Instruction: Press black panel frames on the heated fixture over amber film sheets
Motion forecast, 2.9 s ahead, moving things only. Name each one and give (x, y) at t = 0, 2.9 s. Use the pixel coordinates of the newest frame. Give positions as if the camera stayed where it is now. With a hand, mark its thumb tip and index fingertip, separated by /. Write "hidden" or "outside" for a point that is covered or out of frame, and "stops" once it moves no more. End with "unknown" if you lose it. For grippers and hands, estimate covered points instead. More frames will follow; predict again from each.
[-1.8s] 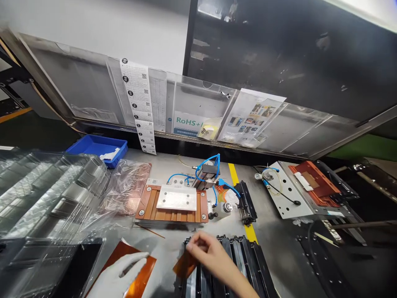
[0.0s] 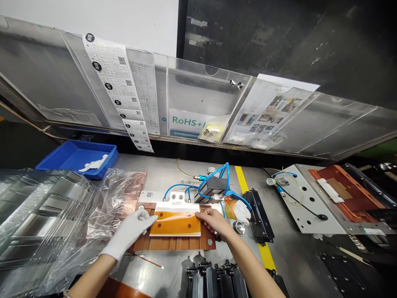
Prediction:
left hand: (158, 214)/(145, 225) (174, 252)/(179, 244)

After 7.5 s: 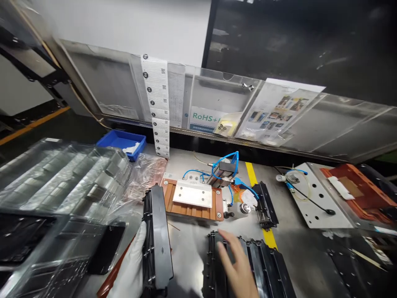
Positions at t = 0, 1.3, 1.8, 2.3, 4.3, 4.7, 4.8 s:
amber film sheet: hidden hidden hidden hidden (240, 245) (191, 267) (190, 268)

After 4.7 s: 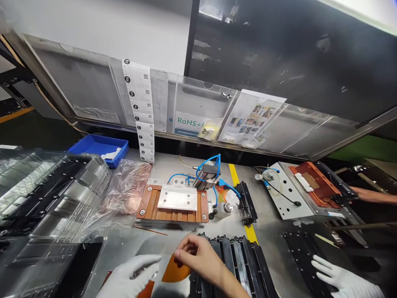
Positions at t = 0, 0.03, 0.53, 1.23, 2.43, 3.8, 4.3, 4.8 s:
amber film sheet: (175, 273) (174, 274) (178, 217) (179, 188) (184, 195) stops
black panel frame: (196, 283) (196, 283) (196, 283) (196, 283) (207, 256) (181, 198) stops
left hand: (155, 264)/(159, 262) (159, 264)/(162, 264) (156, 219)/(152, 228) (163, 192)/(157, 199) (201, 287)/(195, 246) (178, 232)/(184, 221) (176, 213)/(178, 212) (182, 208)/(180, 193)
right hand: (171, 254)/(177, 254) (169, 255)/(176, 255) (203, 221)/(205, 233) unknown

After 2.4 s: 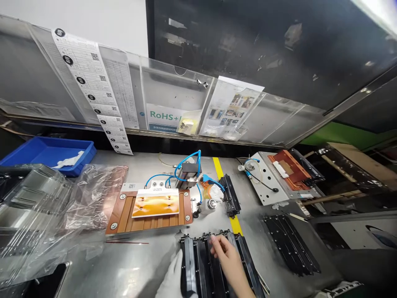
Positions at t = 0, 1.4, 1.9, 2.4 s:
black panel frame: (188, 267) (155, 207) stops
left hand: (185, 297)/(179, 251) (152, 249)/(162, 231) (152, 223)/(157, 220) (161, 216)/(158, 197)

